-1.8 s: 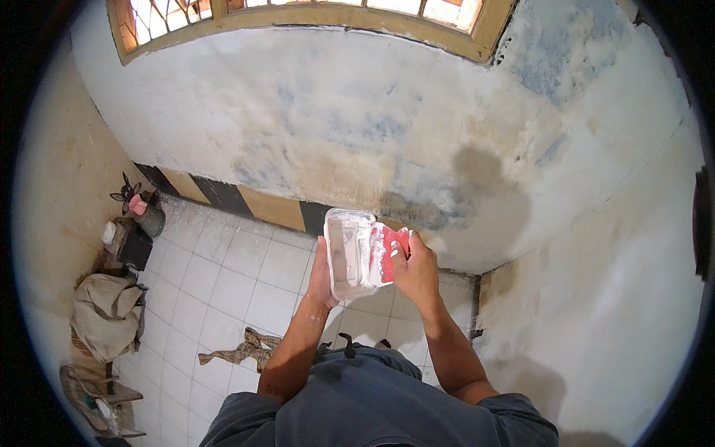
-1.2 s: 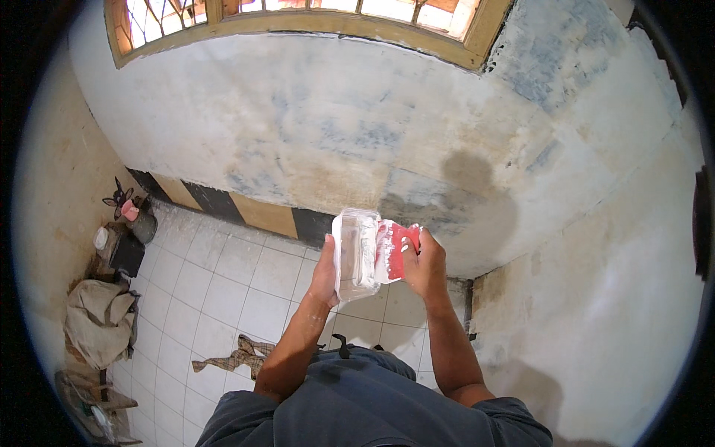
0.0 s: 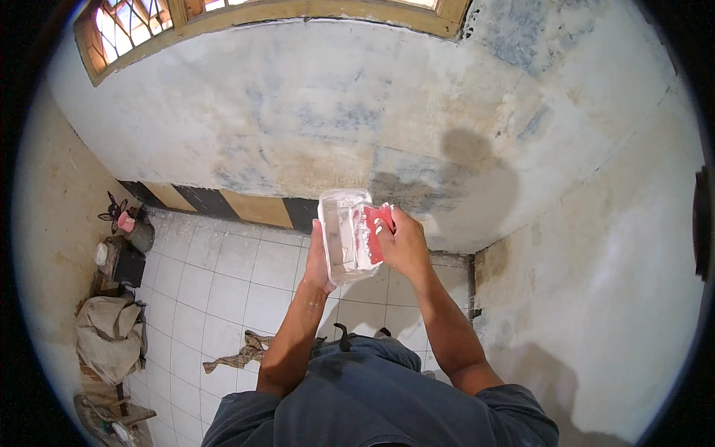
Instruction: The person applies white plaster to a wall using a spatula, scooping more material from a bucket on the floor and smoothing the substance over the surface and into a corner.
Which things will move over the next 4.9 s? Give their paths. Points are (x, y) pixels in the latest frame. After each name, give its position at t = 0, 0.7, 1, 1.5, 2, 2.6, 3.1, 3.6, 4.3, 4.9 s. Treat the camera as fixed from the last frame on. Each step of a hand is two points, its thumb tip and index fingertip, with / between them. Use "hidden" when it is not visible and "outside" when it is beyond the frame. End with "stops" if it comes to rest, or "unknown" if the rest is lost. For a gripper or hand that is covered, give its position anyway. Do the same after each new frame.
clear plastic plaster tub: (346, 236) (346, 232) (346, 231) (346, 228) (348, 225) (347, 223) stops
red plastic spatula: (373, 235) (381, 227) (380, 228) (379, 228) (382, 227) (384, 223) (379, 223) (394, 214) (386, 216) (369, 226)
right hand: (385, 220)/(390, 218) (393, 214)/(394, 217) (394, 214)/(393, 217) (394, 214)/(391, 216) (395, 215)/(395, 218) (396, 214)/(397, 213) (395, 215)/(396, 218) (409, 211)/(411, 219) (402, 214)/(404, 217) (387, 217)/(390, 223)

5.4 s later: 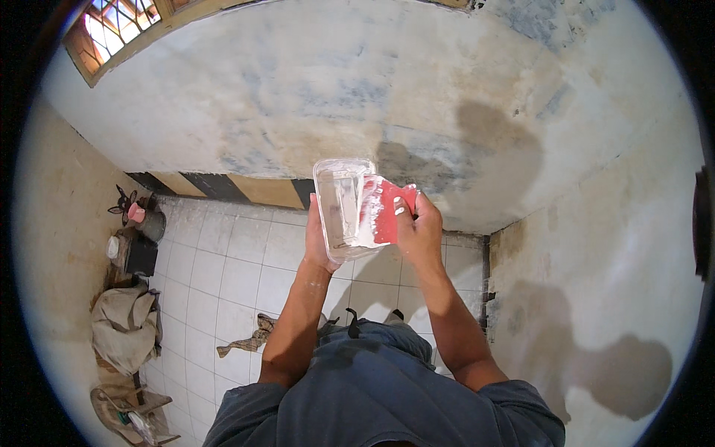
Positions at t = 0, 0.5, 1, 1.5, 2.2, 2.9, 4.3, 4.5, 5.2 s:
clear plastic plaster tub: (347, 209) (364, 212) (372, 212) (365, 219) (305, 282) hidden hidden hidden hidden
red plastic spatula: (385, 211) (374, 215) (381, 212) (381, 208) (398, 228) (416, 162) (454, 175) (409, 152) (423, 180)
left hand: (312, 193)/(349, 182) (331, 193)/(365, 187) (343, 192)/(371, 190) (335, 201)/(365, 199) (285, 271)/(303, 265) unknown
right hand: (400, 203)/(399, 202) (390, 204)/(389, 205) (392, 195)/(384, 192) (402, 193)/(394, 188) (399, 240)/(404, 232) (412, 175)/(410, 171) (439, 180)/(445, 181) (399, 151)/(407, 148) (421, 190)/(422, 186)

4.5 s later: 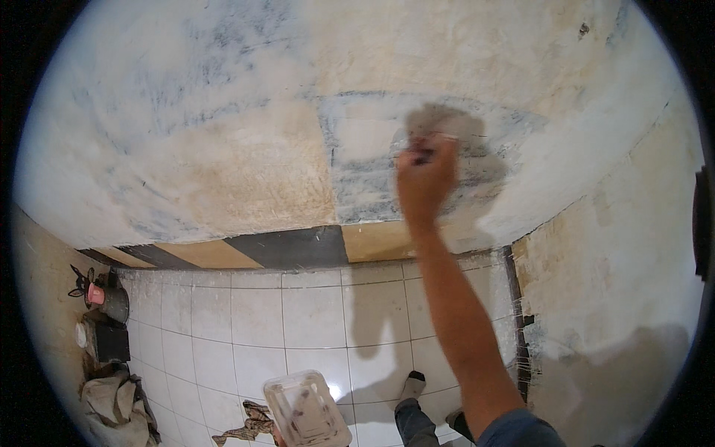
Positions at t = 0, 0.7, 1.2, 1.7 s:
red plastic spatula: (425, 150) (438, 197) (404, 157) (421, 205)
right hand: (408, 152)/(421, 144) (437, 213)/(439, 207) (391, 170)/(403, 162) (418, 221)/(418, 220)

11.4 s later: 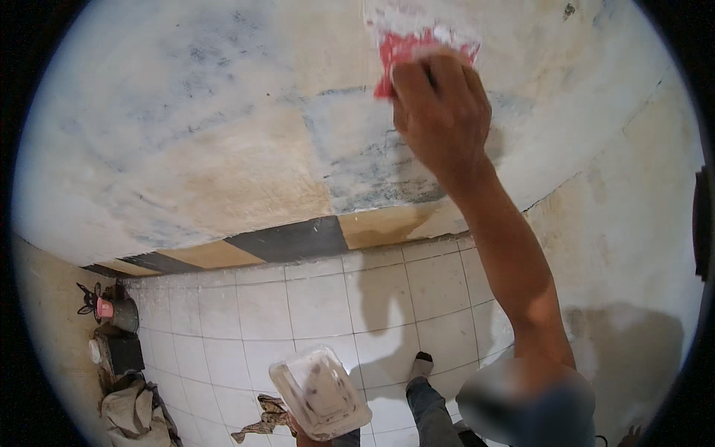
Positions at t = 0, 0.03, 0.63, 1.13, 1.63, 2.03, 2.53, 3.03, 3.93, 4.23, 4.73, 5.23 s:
clear plastic plaster tub: (320, 393) (318, 392) (349, 390) (380, 380) (390, 375) (384, 377) (381, 376) (376, 369) (378, 367) (376, 354) (348, 328) (295, 382)
red plastic spatula: (422, 42) (417, 48) (495, 90) (457, 215) (456, 204) (426, 203) (443, 202) (426, 198) (433, 173) (418, 232) (429, 301) (319, 373)
left hand: (279, 390)/(304, 368) (280, 390)/(304, 369) (316, 384)/(339, 364) (348, 376)/(369, 357) (359, 371)/(379, 352) (358, 371)/(375, 358) (350, 373)/(371, 356) (343, 367)/(364, 346) (353, 356)/(368, 341) (352, 347)/(367, 332) (322, 331)/(333, 316) (241, 368)/(290, 344)
right hand: (388, 96)/(397, 90) (385, 112)/(392, 107) (471, 129)/(476, 120) (448, 234)/(451, 223) (444, 220)/(445, 215) (417, 227)/(418, 221) (432, 205)/(438, 205) (435, 190)/(445, 188) (426, 190)/(431, 191) (411, 247)/(414, 244) (428, 312)/(431, 305) (334, 369)/(338, 358)

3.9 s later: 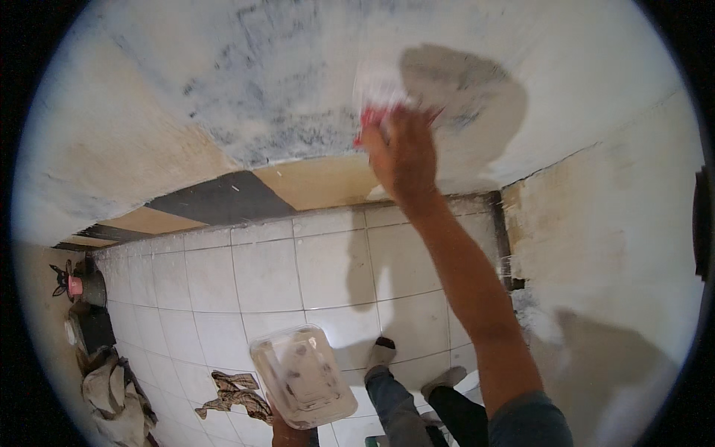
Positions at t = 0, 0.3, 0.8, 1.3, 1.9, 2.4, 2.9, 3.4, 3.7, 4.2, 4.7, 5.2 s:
clear plastic plaster tub: (303, 378) (308, 356) (273, 319) (156, 405) hidden hidden (33, 282) hidden hidden hidden hidden hidden
red plastic spatula: (391, 106) (377, 195) (388, 289) (134, 421) hidden hidden hidden hidden hidden hidden hidden hidden
left hand: (271, 361)/(293, 341) (278, 345)/(299, 326) (240, 321)/(257, 302) (112, 374)/(143, 359) unknown
right hand: (378, 132)/(385, 133) (368, 214)/(371, 211) (385, 304)/(390, 295) (136, 427)/(137, 417) unknown

